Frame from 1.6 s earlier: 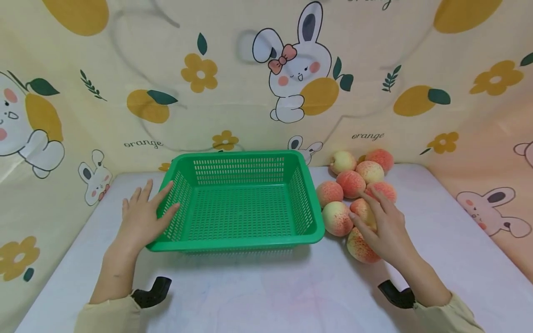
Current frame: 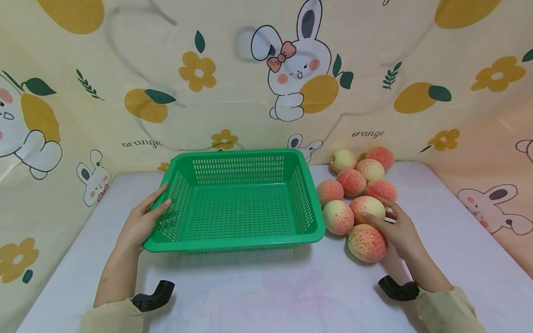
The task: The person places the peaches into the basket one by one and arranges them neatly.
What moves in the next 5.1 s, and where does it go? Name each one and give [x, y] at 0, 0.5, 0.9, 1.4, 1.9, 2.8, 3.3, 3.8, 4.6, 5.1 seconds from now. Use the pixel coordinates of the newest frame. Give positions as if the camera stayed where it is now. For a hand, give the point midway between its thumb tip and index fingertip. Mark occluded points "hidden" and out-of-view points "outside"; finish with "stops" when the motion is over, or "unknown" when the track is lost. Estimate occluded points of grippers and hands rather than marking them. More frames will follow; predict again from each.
pink and yellow peach: [366, 211] [372, 208] [370, 197] [356, 182] [333, 172] [292, 165] [276, 164] [265, 165] [263, 174] [265, 181]
right hand: [374, 205] [385, 201] [380, 190] [367, 175] [343, 163] [300, 156] [282, 156] [271, 156] [268, 168] [271, 177]

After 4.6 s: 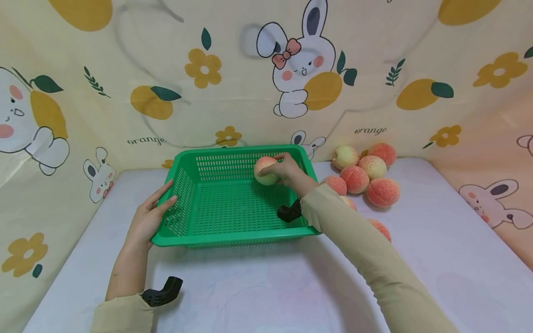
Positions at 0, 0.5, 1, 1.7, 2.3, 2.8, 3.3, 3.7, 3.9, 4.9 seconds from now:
right hand: [271, 165] [275, 174] [274, 170] [289, 162] [311, 167] [331, 175] [347, 187] [354, 200] [357, 207] [370, 226]

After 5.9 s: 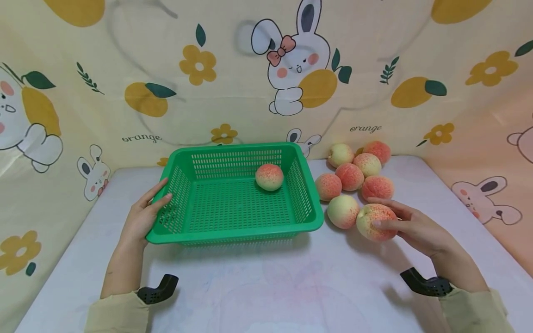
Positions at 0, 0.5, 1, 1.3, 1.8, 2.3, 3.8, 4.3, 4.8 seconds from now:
red speckled peach: [376, 223] [369, 210] [349, 196] [334, 186] [315, 176] [302, 166] [251, 159] [246, 165] [245, 170]
right hand: [376, 212] [368, 199] [348, 184] [333, 176] [313, 167] [300, 160] [254, 153] [246, 159] [244, 166]

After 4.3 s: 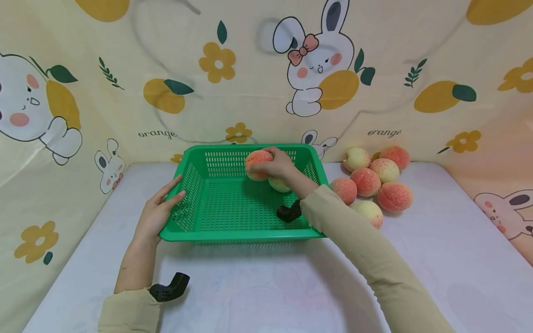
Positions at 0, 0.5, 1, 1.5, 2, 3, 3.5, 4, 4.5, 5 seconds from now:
red speckled peach: [260, 166] [258, 171] [254, 179] stops
right hand: [260, 159] [258, 166] [260, 168] [266, 151] [285, 143] [337, 150] [354, 164] [363, 179] [366, 191] [367, 201]

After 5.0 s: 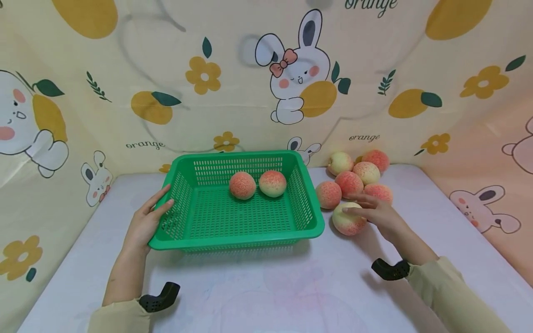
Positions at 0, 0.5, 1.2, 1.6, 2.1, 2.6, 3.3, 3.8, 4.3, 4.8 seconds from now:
pale yellow blushed peach: [349, 218] [348, 220] [347, 224] [349, 219] [347, 200] [336, 188] [303, 180] [284, 178] [271, 181] [264, 189]
right hand: [350, 202] [350, 207] [348, 216] [348, 211] [346, 192] [336, 179] [307, 173] [285, 172] [273, 178] [265, 186]

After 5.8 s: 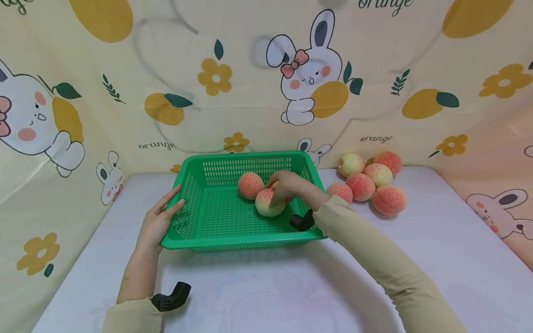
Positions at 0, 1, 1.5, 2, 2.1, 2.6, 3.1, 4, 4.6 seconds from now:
pink-topped peach: [339, 194] [339, 194] [339, 194] [339, 194] [339, 194] [339, 194] [346, 198] [344, 199] [350, 185]
right hand: [273, 196] [283, 183] [308, 171] [330, 166] [331, 167] [341, 175] [341, 179] [343, 188] [348, 173]

